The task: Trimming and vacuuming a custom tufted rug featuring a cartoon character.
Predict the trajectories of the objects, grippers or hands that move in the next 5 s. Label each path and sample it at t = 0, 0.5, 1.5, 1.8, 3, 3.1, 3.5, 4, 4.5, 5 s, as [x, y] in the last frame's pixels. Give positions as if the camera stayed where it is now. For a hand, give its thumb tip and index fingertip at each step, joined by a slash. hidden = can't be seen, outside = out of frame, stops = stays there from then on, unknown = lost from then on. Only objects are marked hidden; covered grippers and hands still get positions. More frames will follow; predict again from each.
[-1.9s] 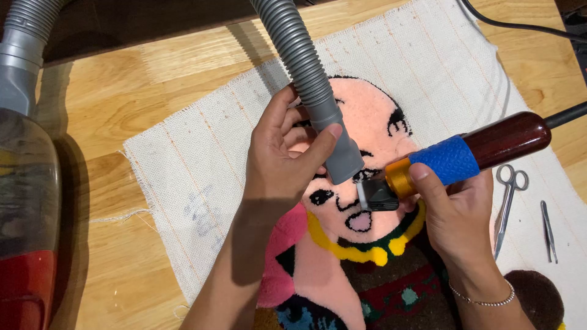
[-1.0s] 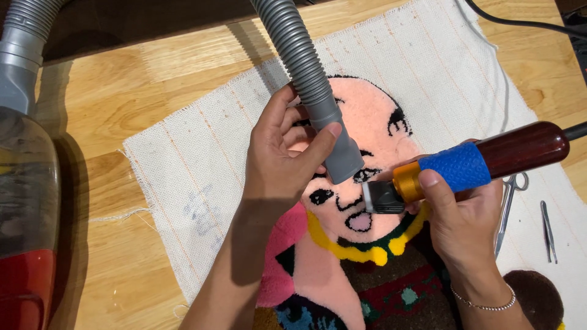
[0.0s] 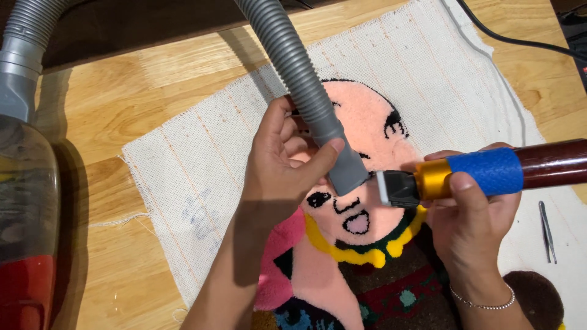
gray ribbed vacuum hose with nozzle: [308, 92] [328, 81] [347, 72] [330, 75] [316, 80] [317, 82] stops
maroon electric trimmer with blue grip: [486, 172] [499, 159] [497, 158] [499, 155] [463, 135] [461, 135] [454, 135] [447, 134] [436, 134] [434, 132]
left hand: [341, 143]/[318, 101] [356, 149]/[345, 100] [366, 140]/[348, 78] [355, 143]/[333, 84] [343, 136]/[317, 77] [345, 138]/[318, 77] [346, 137]/[318, 77] [346, 137]/[322, 79] [345, 136]/[316, 78] [342, 135]/[316, 78]
right hand: [455, 172]/[471, 164] [478, 150]/[480, 151] [484, 148]/[480, 150] [488, 146]/[484, 138] [437, 146]/[444, 131] [437, 147]/[444, 126] [427, 147]/[437, 120] [426, 146]/[432, 124] [410, 147]/[418, 130] [411, 147]/[415, 127]

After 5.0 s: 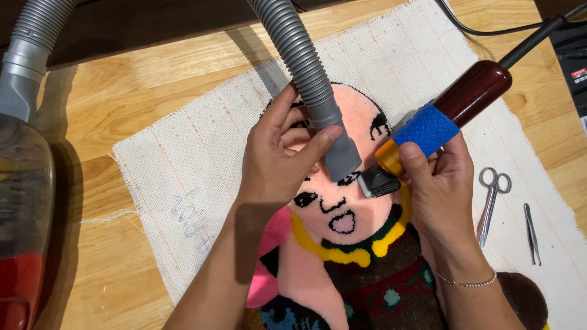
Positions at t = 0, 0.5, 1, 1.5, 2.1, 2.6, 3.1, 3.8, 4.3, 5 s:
maroon electric trimmer with blue grip: [428, 130] [429, 127] [424, 123] [426, 120] [416, 124] [417, 123] [413, 124] [414, 125] stops
right hand: [406, 144]/[411, 126] [410, 141]/[409, 122] [403, 136]/[406, 114] [408, 134]/[409, 110] [397, 141]/[399, 119] [396, 141]/[402, 119] [394, 140]/[397, 117] [393, 141]/[397, 117] [394, 140]/[399, 121] [391, 142]/[403, 121]

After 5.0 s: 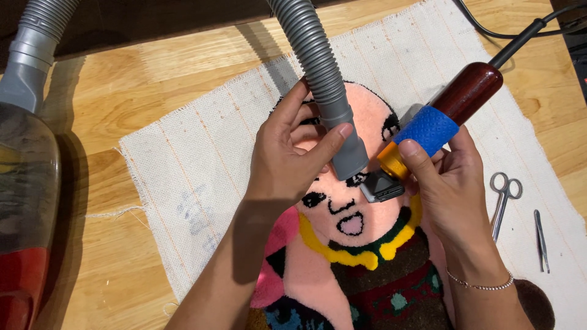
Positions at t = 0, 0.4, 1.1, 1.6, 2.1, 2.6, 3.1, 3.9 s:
maroon electric trimmer with blue grip: [428, 131] [437, 131] [428, 136] [466, 148] [449, 157] [441, 161] [466, 161] [455, 167]
right hand: [403, 143]/[415, 122] [412, 138]/[422, 123] [403, 144]/[413, 127] [443, 154]/[454, 141] [425, 170]/[438, 153] [417, 173]/[428, 148] [437, 175]/[453, 150] [423, 182]/[444, 150]

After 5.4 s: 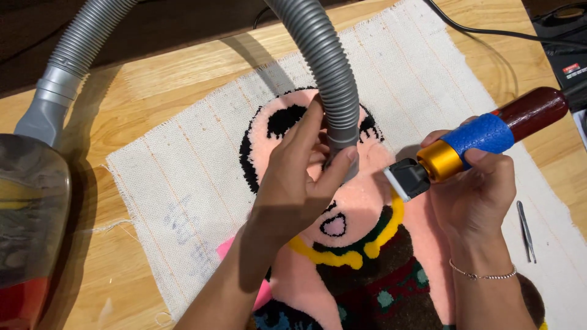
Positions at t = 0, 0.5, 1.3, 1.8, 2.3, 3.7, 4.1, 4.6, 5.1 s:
gray ribbed vacuum hose with nozzle: [336, 81] [292, 75] [296, 85] [297, 87] [299, 86] [298, 85] [298, 85] [298, 83] [294, 78]
maroon electric trimmer with blue grip: [478, 139] [486, 136] [453, 149] [449, 156] [443, 155] [437, 156] [451, 153] [439, 155] [439, 152]
left hand: [354, 151]/[333, 87] [324, 126]/[297, 67] [330, 135]/[300, 81] [331, 135]/[300, 82] [331, 135]/[300, 82] [330, 134]/[297, 83] [330, 134]/[297, 83] [329, 132]/[299, 82] [322, 128]/[291, 75]
right hand: [471, 157]/[465, 135] [476, 136]/[463, 140] [416, 156]/[450, 141] [407, 161]/[448, 146] [403, 157]/[433, 150] [397, 158]/[420, 154] [413, 156]/[439, 151] [401, 158]/[431, 148] [401, 154]/[431, 145]

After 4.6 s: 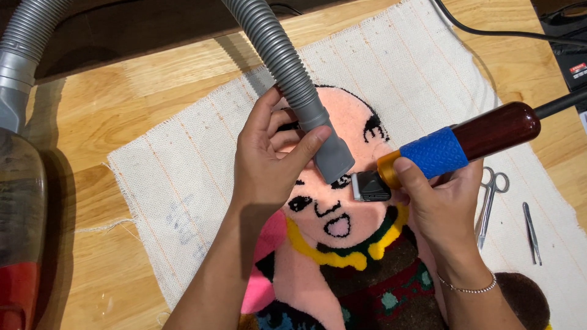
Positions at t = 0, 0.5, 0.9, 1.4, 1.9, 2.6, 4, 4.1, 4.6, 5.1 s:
gray ribbed vacuum hose with nozzle: [295, 82] [291, 78] [292, 78] [290, 78] [292, 78] [292, 79] [356, 74] [344, 68] [355, 74] [354, 76]
maroon electric trimmer with blue grip: [437, 154] [438, 151] [430, 151] [430, 150] [418, 150] [423, 142] [491, 139] stops
left hand: [327, 131]/[297, 82] [320, 127]/[289, 74] [320, 126]/[287, 74] [318, 126]/[287, 73] [320, 125]/[288, 72] [318, 126]/[285, 73] [358, 154]/[346, 92] [348, 144]/[332, 81] [355, 155]/[340, 89] [358, 157]/[341, 90]
right hand: [399, 157]/[430, 147] [400, 153]/[430, 144] [394, 154]/[426, 141] [394, 153]/[423, 143] [382, 156]/[412, 142] [393, 154]/[414, 145] [477, 136]/[479, 126] [475, 139]/[479, 127] [478, 132]/[479, 125] [476, 133]/[477, 123]

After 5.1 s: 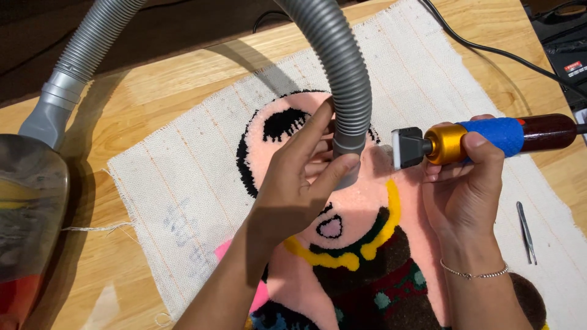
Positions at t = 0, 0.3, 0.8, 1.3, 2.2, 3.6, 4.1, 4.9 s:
gray ribbed vacuum hose with nozzle: [349, 79] [315, 78] [319, 81] [319, 88] [336, 87] [261, 91] stops
maroon electric trimmer with blue grip: [486, 139] [486, 139] [485, 140] [486, 140] [486, 142] [480, 156] [458, 143] [441, 149]
left hand: [354, 160]/[337, 93] [334, 143]/[305, 81] [338, 149]/[310, 85] [344, 157]/[317, 96] [344, 170]/[331, 98] [286, 144]/[263, 90] [297, 148]/[275, 98] [293, 146]/[282, 100]
right hand: [473, 135]/[475, 126] [474, 135]/[474, 126] [474, 135]/[474, 128] [474, 135]/[476, 127] [474, 136]/[476, 123] [473, 152]/[466, 141] [448, 147]/[436, 133] [408, 155]/[438, 135]

